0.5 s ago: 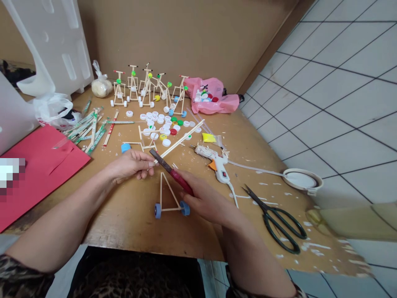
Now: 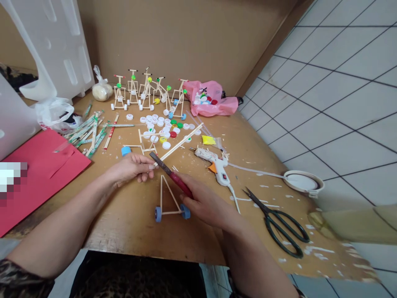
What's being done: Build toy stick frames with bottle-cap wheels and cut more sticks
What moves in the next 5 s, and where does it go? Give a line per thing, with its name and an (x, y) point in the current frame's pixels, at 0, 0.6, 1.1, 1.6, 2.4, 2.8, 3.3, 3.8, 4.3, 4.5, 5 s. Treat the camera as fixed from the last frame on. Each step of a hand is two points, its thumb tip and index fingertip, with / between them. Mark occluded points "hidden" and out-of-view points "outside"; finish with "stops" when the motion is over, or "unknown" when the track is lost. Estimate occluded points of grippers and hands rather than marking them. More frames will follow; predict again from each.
right hand: (185, 196)/(165, 180) (186, 196)/(164, 179) (181, 192)/(168, 181) (183, 196)/(166, 177) (178, 191)/(167, 180) (178, 192)/(166, 179) (178, 192)/(166, 177) (177, 193)/(167, 178) (181, 194)/(168, 180) stops

